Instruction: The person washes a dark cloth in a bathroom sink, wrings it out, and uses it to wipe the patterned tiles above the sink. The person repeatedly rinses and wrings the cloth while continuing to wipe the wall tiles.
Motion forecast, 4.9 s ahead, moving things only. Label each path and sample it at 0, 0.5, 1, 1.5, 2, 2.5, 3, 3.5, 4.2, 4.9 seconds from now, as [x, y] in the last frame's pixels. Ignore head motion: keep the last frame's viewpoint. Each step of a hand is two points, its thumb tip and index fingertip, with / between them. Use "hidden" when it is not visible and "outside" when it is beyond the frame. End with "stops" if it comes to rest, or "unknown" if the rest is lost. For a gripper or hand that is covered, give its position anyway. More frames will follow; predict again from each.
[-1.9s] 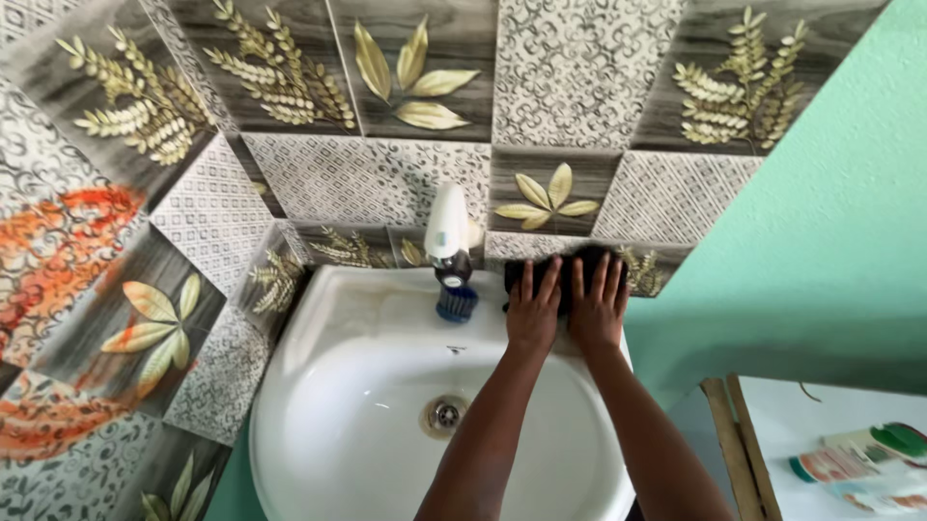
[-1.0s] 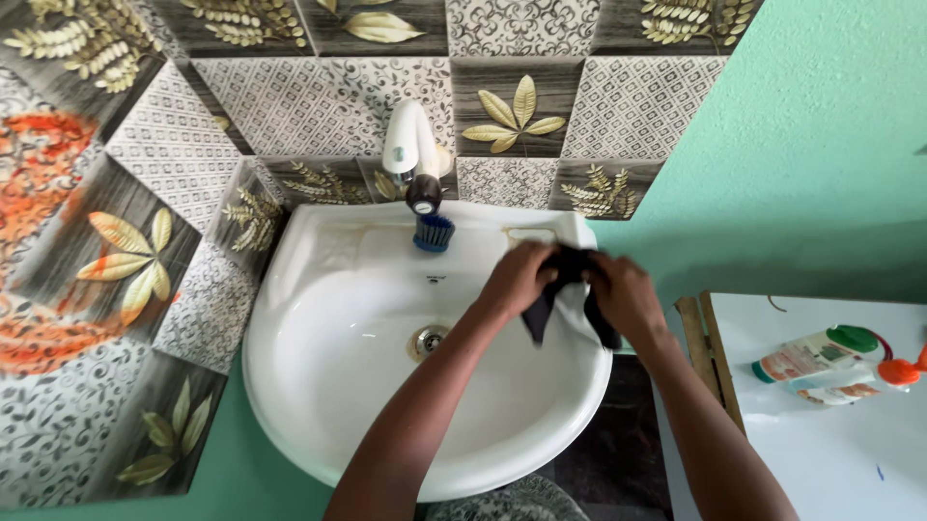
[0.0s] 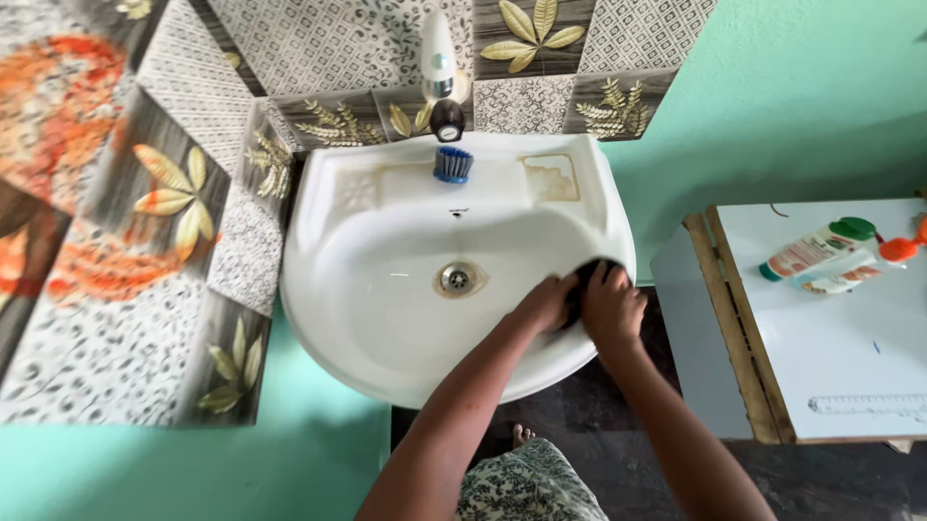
black cloth: [582, 288] [398, 345] [312, 236] [361, 326] [466, 307] [479, 281] [472, 285] [481, 287] [481, 269] [468, 268]
dark round tap knob: [448, 123] [448, 123] [448, 123] [448, 123] [448, 123] [468, 108] [454, 117] [460, 113] stops
left hand: [571, 300]/[577, 283] [371, 352]/[393, 336] [315, 261]/[306, 250] [367, 354]/[361, 335] [447, 281]/[434, 279] [468, 271]/[433, 253] [459, 240]/[452, 238] [465, 250]/[456, 239] [478, 246]/[465, 239] [468, 240]/[465, 233]
right hand: [596, 291]/[609, 268] [415, 363]/[419, 352] [313, 249]/[307, 224] [375, 329]/[373, 316] [476, 272]/[478, 250] [453, 125]/[479, 104] [443, 136]/[480, 107] [474, 221]/[467, 216] [479, 230]/[471, 232] [474, 232]/[465, 231]

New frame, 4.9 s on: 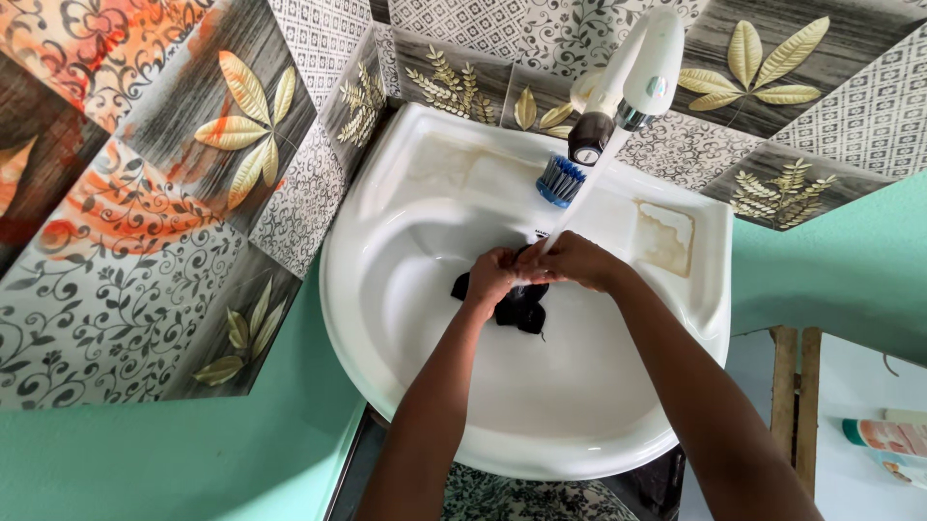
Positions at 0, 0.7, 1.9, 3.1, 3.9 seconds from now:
black cloth: [510, 301] [533, 295] [528, 290] [526, 298] [503, 299]
left hand: [521, 268]/[518, 258] [538, 279]/[538, 291] [521, 267]/[532, 278] [516, 249]/[502, 250] [522, 255]/[498, 239]
right hand: [535, 269]/[524, 262] [550, 282]/[545, 270] [540, 269]/[542, 273] [543, 261]/[535, 258] [535, 266]/[528, 264]

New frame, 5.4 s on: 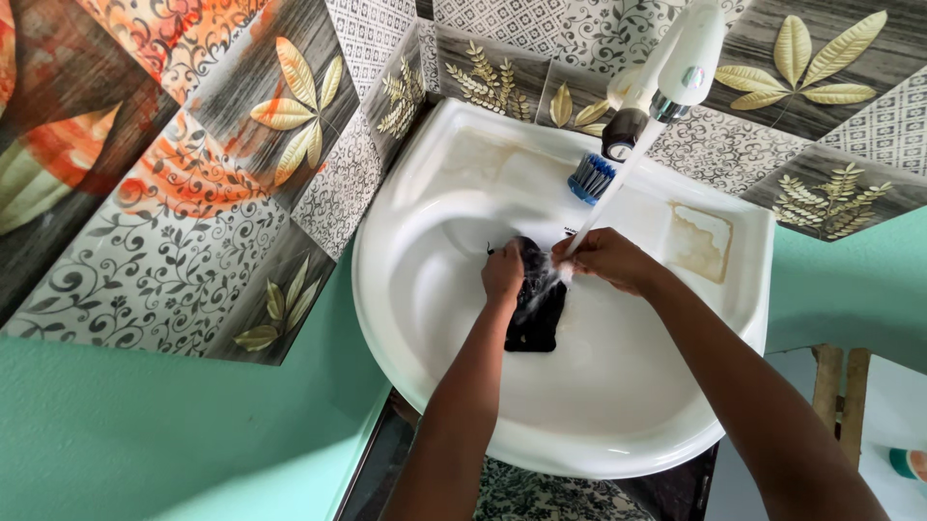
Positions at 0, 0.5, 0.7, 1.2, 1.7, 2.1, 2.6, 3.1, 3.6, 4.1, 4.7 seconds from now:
black cloth: [535, 300] [539, 299] [540, 294] [540, 302] [550, 302] [572, 321] [560, 306] [553, 310] [582, 295] [565, 319] [545, 322]
left hand: [512, 240]/[514, 254] [544, 258]/[541, 265] [527, 249]/[516, 258] [551, 260]/[502, 262] [557, 266]/[501, 257] [558, 288]/[567, 302] [527, 266]/[557, 294] [540, 229]/[539, 246] [578, 317]/[569, 302] [572, 291]/[566, 269] [558, 283]/[559, 277]
right hand: [572, 262]/[556, 253] [570, 269]/[559, 259] [598, 277]/[581, 267] [619, 140]/[634, 126] [615, 213]/[647, 179] [613, 291]/[557, 307] [578, 294]/[557, 301] [594, 294]/[542, 298] [582, 284]/[570, 283] [604, 297]/[547, 317] [531, 324]/[535, 310]

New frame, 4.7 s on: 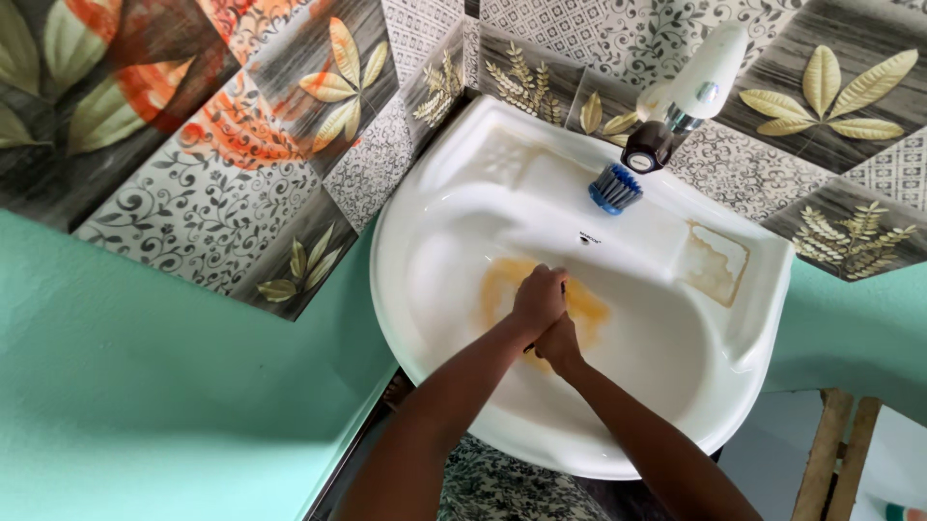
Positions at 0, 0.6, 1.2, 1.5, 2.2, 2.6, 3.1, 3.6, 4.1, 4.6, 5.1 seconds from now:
black cloth: [547, 321] [557, 301] [576, 322] [561, 311] [546, 310] [551, 285] [492, 304] [518, 275] [492, 229] [355, 247] [360, 180]
left hand: [564, 286]/[566, 280] [517, 232]/[588, 235] [615, 233]/[580, 280] [610, 227]/[578, 272] [567, 250]/[554, 285] [544, 249]/[526, 245] [500, 276]/[490, 263] [503, 291]/[487, 244] [402, 236]/[397, 218] [261, 234]/[254, 192] [172, 261]/[181, 213]
right hand: [534, 321]/[538, 309] [585, 296]/[544, 301] [552, 320]/[566, 325] [543, 296]/[558, 284] [529, 300]/[555, 287] [533, 298]/[548, 278] [524, 285]/[510, 281] [552, 215]/[537, 211] [569, 220]/[571, 199] [383, 231]/[378, 218] [453, 17]/[458, 47]

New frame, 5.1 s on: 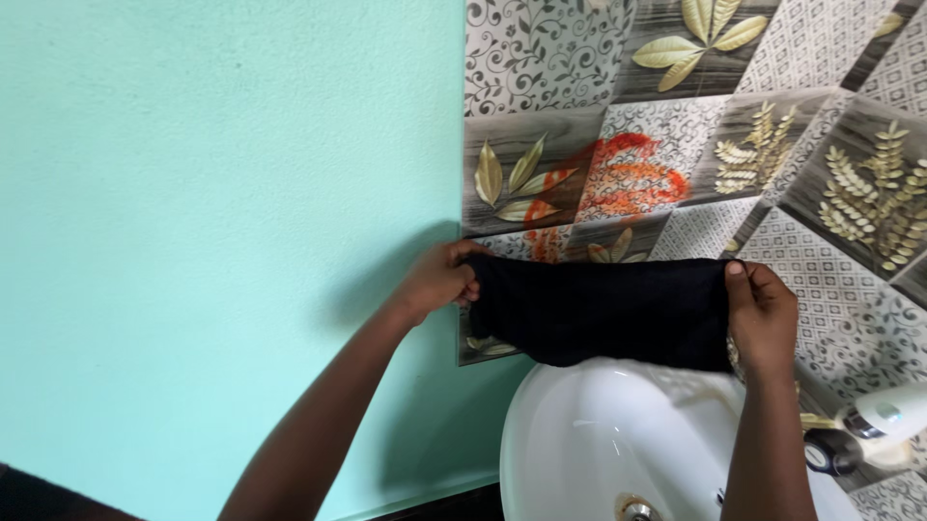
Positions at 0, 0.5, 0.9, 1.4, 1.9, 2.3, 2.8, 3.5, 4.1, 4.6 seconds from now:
black cloth: [601, 311] [621, 169] [519, 272] [617, 142] [552, 279] [640, 161] [627, 243] [529, 244] [524, 325] [586, 320]
left hand: [472, 276]/[493, 255] [597, 134]/[570, 56] [509, 284]/[522, 251] [614, 136]/[622, 84] [536, 289]/[559, 261] [621, 168]/[636, 123] [612, 237]/[633, 212] [513, 245]/[521, 211] [534, 319]/[552, 304] [612, 236]/[617, 227]
right hand: [734, 266]/[721, 282] [711, 107]/[735, 91] [520, 276]/[552, 241] [644, 112]/[695, 60] [584, 249]/[623, 229] [677, 105]/[729, 61] [681, 208]/[723, 196] [539, 222]/[558, 185] [538, 318]/[564, 311] [611, 327]/[610, 333]

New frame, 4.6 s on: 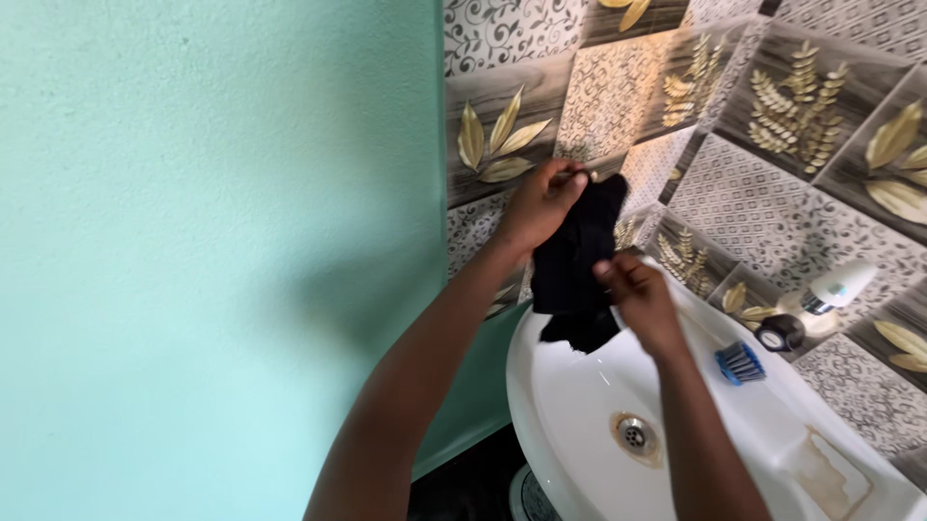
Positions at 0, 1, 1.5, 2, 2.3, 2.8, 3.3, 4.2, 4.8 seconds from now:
black cloth: [577, 263] [514, 268] [538, 41] [620, 39] [639, 77] [602, 143] [542, 191] [620, 208] [531, 272]
left hand: [588, 177]/[586, 170] [536, 255]/[556, 225] [547, 77]/[563, 15] [617, 70]/[644, 11] [642, 98]/[677, 50] [595, 142]/[638, 107] [534, 208]/[559, 169] [619, 224]/[646, 193] [565, 266]/[562, 235]
right hand: [599, 264]/[597, 271] [525, 252]/[552, 224] [571, 5]/outside [658, 10]/outside [681, 47]/[705, 8] [641, 121]/[664, 96] [568, 176]/[601, 143] [641, 207]/[652, 195] [528, 279]/[551, 253]

